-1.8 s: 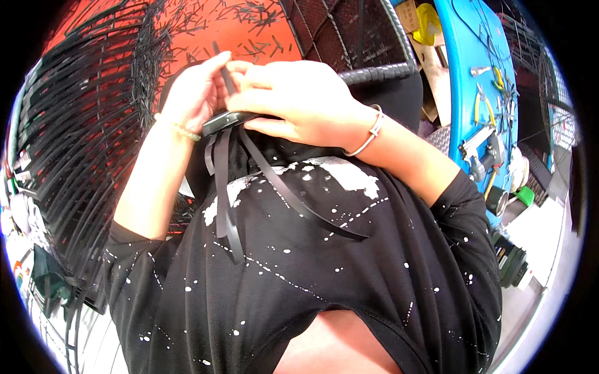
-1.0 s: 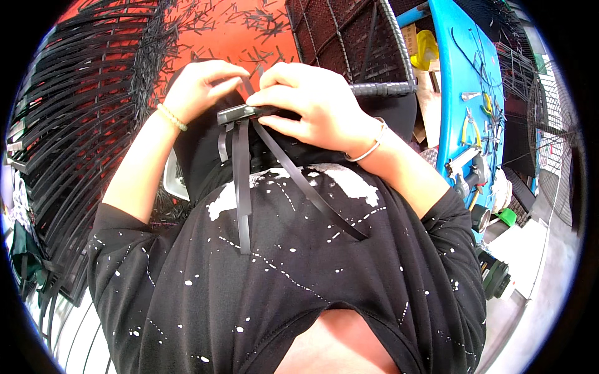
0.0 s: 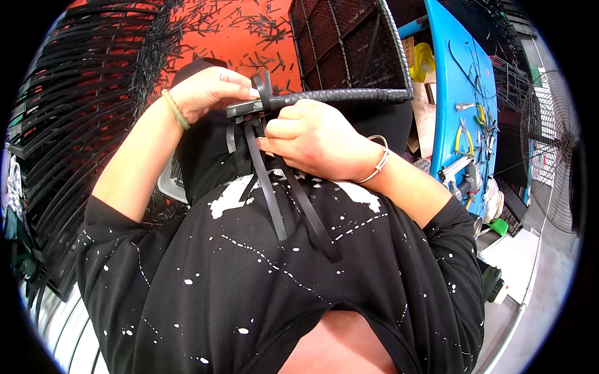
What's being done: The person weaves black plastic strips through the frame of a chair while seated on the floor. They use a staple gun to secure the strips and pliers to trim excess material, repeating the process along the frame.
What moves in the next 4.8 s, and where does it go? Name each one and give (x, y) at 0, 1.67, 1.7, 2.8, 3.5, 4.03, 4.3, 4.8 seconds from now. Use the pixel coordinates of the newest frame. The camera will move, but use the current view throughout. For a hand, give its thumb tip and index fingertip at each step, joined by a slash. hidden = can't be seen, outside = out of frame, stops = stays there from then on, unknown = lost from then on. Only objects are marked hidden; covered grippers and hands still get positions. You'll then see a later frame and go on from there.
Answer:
black woven chair frame: (342, 79) (354, 67) (354, 67) (350, 65) (348, 69) (349, 71) (350, 70) (341, 71)
black plastic strip: (260, 86) (238, 150) (239, 150) (231, 152) (222, 149) (223, 130) (222, 118) (199, 135)
left hand: (252, 93)/(253, 98) (253, 146)/(260, 122) (253, 146)/(260, 122) (246, 145)/(260, 132) (241, 146)/(255, 127) (243, 129)/(252, 122) (245, 123)/(252, 123) (212, 143)/(243, 130)
right hand: (279, 154)/(266, 147) (273, 122)/(254, 101) (273, 122)/(255, 101) (281, 127)/(271, 101) (269, 125)/(273, 113) (265, 125)/(273, 118) (269, 125)/(277, 120) (283, 134)/(280, 109)

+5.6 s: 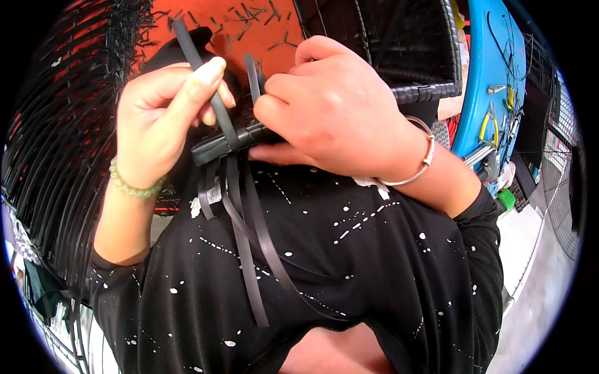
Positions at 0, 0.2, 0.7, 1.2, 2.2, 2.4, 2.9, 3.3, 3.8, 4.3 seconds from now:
black woven chair frame: (384, 67) (361, 43) (362, 19) (406, 7) outside outside outside outside outside (380, 2)
black plastic strip: (208, 84) (206, 89) (238, 59) (224, 22) (264, 4) outside outside outside hidden hidden
left hand: (213, 69)/(219, 107) (216, 82)/(216, 114) (243, 48)/(243, 78) (230, 2)/(231, 24) outside/(268, 21) outside/(269, 20) outside/(268, 22) outside/(269, 13) outside outside
right hand: (266, 151)/(285, 119) (291, 142)/(319, 113) (304, 89)/(349, 68) (304, 51)/(337, 18) (298, 56)/(329, 21) (301, 52)/(327, 19) (294, 51)/(323, 18) (303, 68)/(312, 22) (479, 156)/(478, 151) (488, 166)/(484, 160)

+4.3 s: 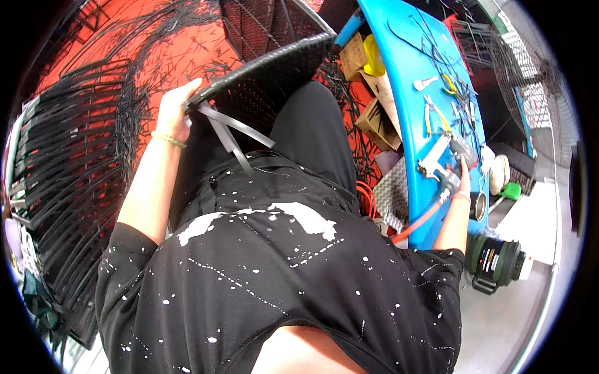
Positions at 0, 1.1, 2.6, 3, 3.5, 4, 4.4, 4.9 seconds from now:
gray pneumatic staple gun: (451, 157) (243, 138) (249, 146) (394, 91) (448, 163) (444, 156) stops
yellow-handled snips: (432, 112) (432, 112) (432, 112) (432, 112) (432, 112) (432, 112) (459, 107) (260, 66)
black plastic strip: hidden (187, 79) hidden (186, 71) (197, 87) stops
left hand: (197, 78)/(205, 84) (205, 79)/(211, 91) (204, 80)/(210, 88) (187, 77)/(201, 85) (172, 104)/(187, 95) (193, 106)/(200, 99) (204, 105)/(211, 100) (205, 104)/(212, 103)
right hand: (462, 162)/(457, 160) (293, 150)/(264, 110) (296, 161)/(273, 121) (423, 146)/(425, 140) (454, 180)/(442, 177) (435, 127)/(454, 132) (455, 117)/(465, 124) (302, 77)/(296, 36)

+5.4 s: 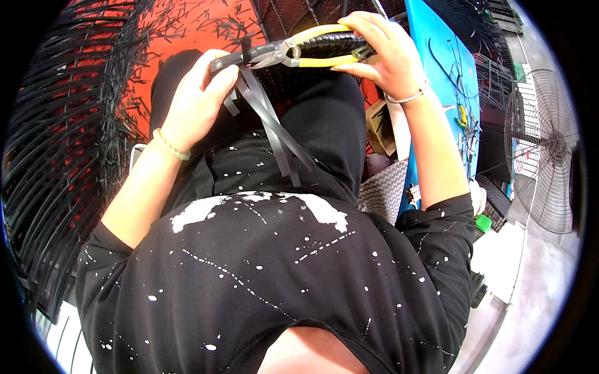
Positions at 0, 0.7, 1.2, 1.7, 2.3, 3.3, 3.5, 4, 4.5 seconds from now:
black woven chair frame: (314, 42) (317, 35) (316, 33) (322, 41) (334, 54) (338, 43) (342, 39) (330, 26) (314, 22)
yellow-handled snips: (299, 51) (307, 44) (298, 44) (419, 50) (445, 119) (441, 130) stops
black plastic strip: hidden hidden hidden hidden (240, 81) (329, 0) outside hidden hidden
black plastic strip: hidden hidden hidden hidden hidden hidden hidden (229, 22) (242, 42)
left hand: (233, 71)/(241, 68) (233, 72)/(243, 70) (229, 72)/(240, 69) (234, 65)/(236, 42) (238, 88)/(235, 76) outside/(263, 14) outside (226, 37)/(234, 46) (219, 59)/(221, 35)
right hand: (342, 63)/(345, 18) (345, 59)/(354, 15) (339, 54)/(339, 15) (408, 79)/(440, 64) (427, 111)/(453, 106) (243, 84)/(269, 54) (242, 81)/(267, 55) (246, 71)/(240, 50) (250, 71)/(242, 53)

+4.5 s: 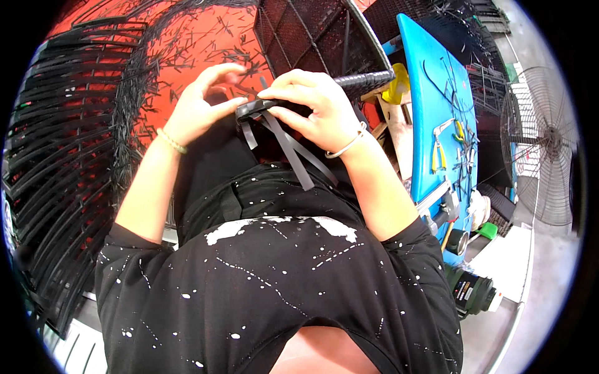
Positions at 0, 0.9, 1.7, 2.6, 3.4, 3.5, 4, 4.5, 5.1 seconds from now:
black woven chair frame: (323, 64) (328, 70) (328, 70) (328, 70) (339, 77) (340, 77) (342, 77) (337, 76) (335, 81)
black plastic strip: (264, 86) (244, 75) (265, 94) (304, 121) (258, 122) (257, 119) (261, 106) (266, 95) (233, 63)
left hand: (239, 98)/(239, 75) (224, 62)/(231, 62) (249, 90)/(257, 93) (261, 112)/(271, 91) (255, 116)/(267, 104) (261, 117)/(272, 107) (262, 118)/(271, 115) (259, 104)/(265, 106) (230, 76)/(227, 90)
right hand: (273, 112)/(265, 96) (284, 139)/(272, 127) (273, 141)/(268, 132) (301, 121)/(307, 109) (273, 108)/(265, 96) (271, 105)/(263, 95) (270, 109)/(256, 99) (265, 105)/(261, 93) (259, 108)/(262, 74)

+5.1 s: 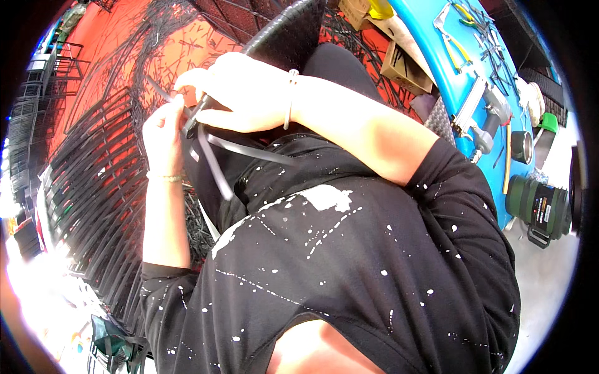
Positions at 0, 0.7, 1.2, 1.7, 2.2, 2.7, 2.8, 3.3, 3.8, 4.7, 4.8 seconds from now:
black woven chair frame: (271, 37) (261, 45) (260, 33) (260, 38) (258, 36) (261, 45) (261, 47) (270, 46) (264, 45) stops
gray pneumatic staple gun: (487, 110) (487, 110) (487, 110) (487, 110) (487, 110) (487, 110) (488, 114) (488, 115) (483, 99) (236, 175) (237, 173)
black plastic strip: (167, 95) (179, 99) (182, 95) (176, 93) (186, 94) (180, 94) (179, 94) (186, 91) (188, 89) (186, 93) (184, 93)
left hand: (180, 101)/(186, 112) (187, 101)/(194, 106) (192, 99)/(201, 106) (185, 92)/(196, 106) (193, 100)/(201, 104) (182, 105)/(191, 101) (179, 105)/(190, 99) (195, 98)/(205, 100) stops
right hand: (204, 116)/(188, 88) (254, 151)/(225, 146) (209, 122)/(205, 100) (208, 119)/(202, 90) (207, 124)/(200, 100) (474, 76)/(480, 78) (494, 105)/(500, 113) (501, 112)/(495, 109) (494, 83)/(487, 88) (339, 144)/(277, 113) (337, 144)/(274, 112)

